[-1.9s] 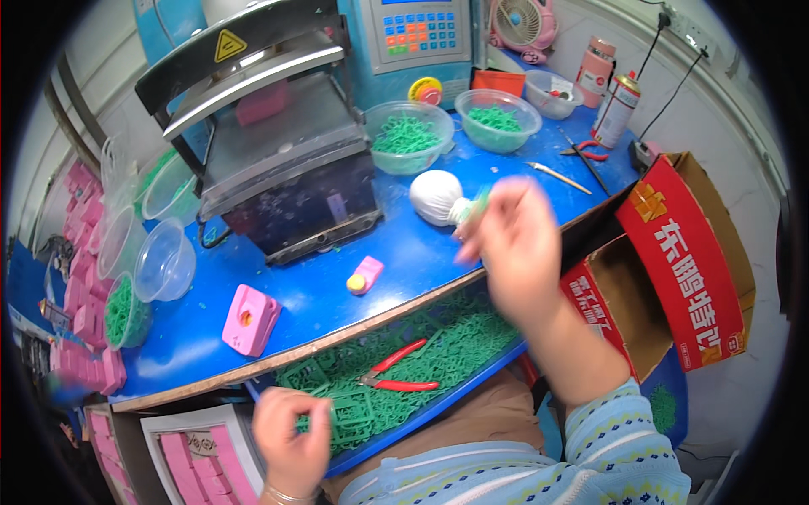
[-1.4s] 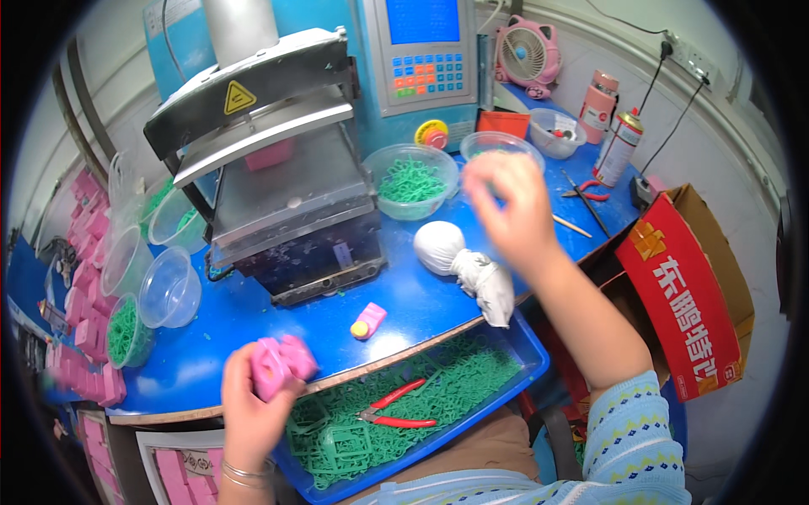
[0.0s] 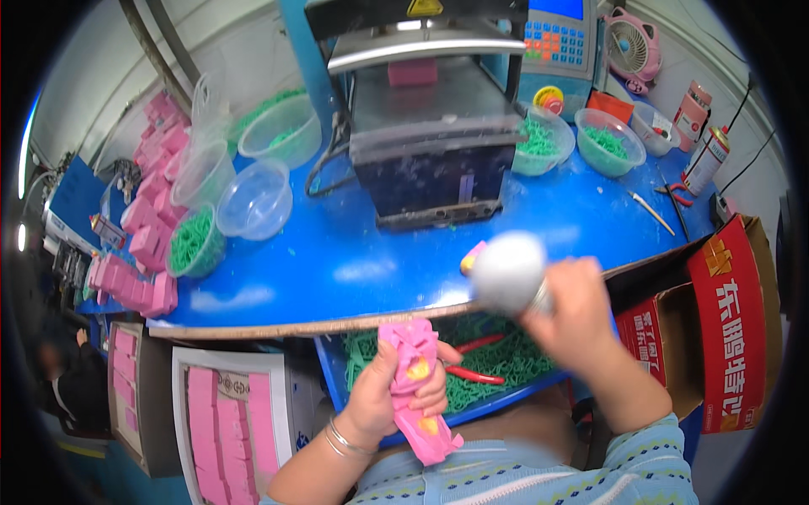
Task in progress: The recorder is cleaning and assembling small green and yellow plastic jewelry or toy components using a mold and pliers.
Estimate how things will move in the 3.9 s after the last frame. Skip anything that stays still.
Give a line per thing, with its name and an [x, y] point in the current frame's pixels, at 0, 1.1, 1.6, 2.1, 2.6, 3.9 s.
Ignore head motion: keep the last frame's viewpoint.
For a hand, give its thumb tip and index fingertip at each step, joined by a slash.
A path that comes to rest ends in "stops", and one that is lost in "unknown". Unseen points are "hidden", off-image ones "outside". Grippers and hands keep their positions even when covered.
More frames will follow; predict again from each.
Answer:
pink silicone mold: [417, 385] [426, 387] [428, 388] [432, 392] [445, 420] [439, 374]
pink mold insert with yellow tip: [471, 259] [466, 270] [453, 325] [439, 376] hidden hidden
white cloth powder bag: [518, 278] [545, 238] stops
left hand: [373, 334]/[451, 355] [430, 388]/[420, 361] [421, 387]/[409, 354] [414, 394]/[427, 366] [452, 418]/[444, 395] [444, 405]/[436, 345]
right hand: [510, 317]/[528, 285] [485, 274]/[474, 247] [475, 331]/[470, 288] [461, 419]/[457, 384] [420, 361]/[445, 378] [446, 387]/[457, 363]

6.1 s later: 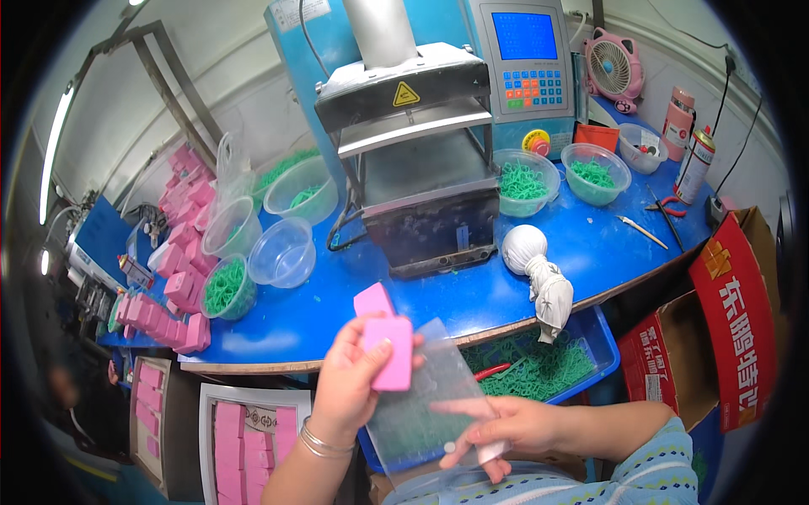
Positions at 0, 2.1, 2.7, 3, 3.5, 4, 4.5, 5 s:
pink silicone mold: [388, 352] [417, 147] hidden hidden hidden hidden hidden hidden
pink silicone mold: [373, 302] [368, 323] [259, 381] [266, 492] [258, 454] hidden hidden hidden
pink silicone mold: hidden hidden hidden hidden hidden [303, 405] [395, 417] [402, 423]
clear plastic sheet: [430, 401] [433, 204] [425, 190] [435, 175] [455, 172] [432, 191] stops
left hand: [391, 347]/[386, 320] [388, 347]/[361, 298] [283, 396]/[222, 361] [285, 497]/[252, 485] [274, 464]/[253, 452] [319, 422]/[301, 399] [430, 451]/[408, 394] [392, 416]/[380, 407]
right hand: [471, 434]/[440, 406] [495, 189]/[465, 201] [496, 169]/[476, 199] [511, 165]/[492, 180] [528, 158]/[510, 167] [407, 402]/[405, 390] [405, 406]/[409, 415] [432, 403]/[417, 420]

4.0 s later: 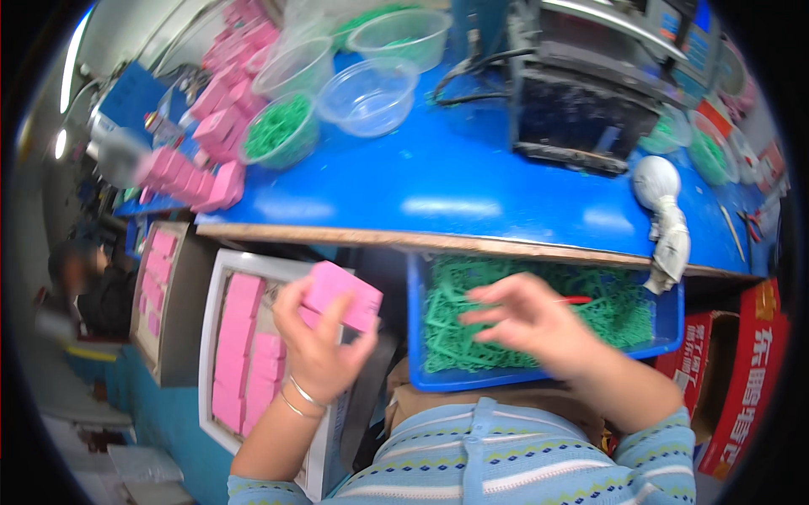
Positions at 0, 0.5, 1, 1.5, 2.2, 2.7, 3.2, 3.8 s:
pink silicone mold: [341, 298] [478, 338] [496, 352] [481, 325] [477, 326] [477, 345] [516, 348] [455, 335]
pink mold insert with yellow tip: hidden hidden [534, 336] [599, 224] [597, 229] stops
left hand: [355, 322]/[344, 291] [516, 394]/[498, 310] [487, 340]/[471, 324] [471, 350]/[456, 305] [492, 346]/[451, 312] [506, 375]/[472, 308] [535, 377]/[534, 313] [382, 284]/[487, 292]
right hand: [496, 320]/[485, 302] [497, 326]/[485, 337] [539, 331]/[508, 348] [594, 232]/[570, 276] [596, 132]/[603, 67] [523, 344]/[544, 318] [526, 340]/[506, 335] [482, 397]/[496, 389]

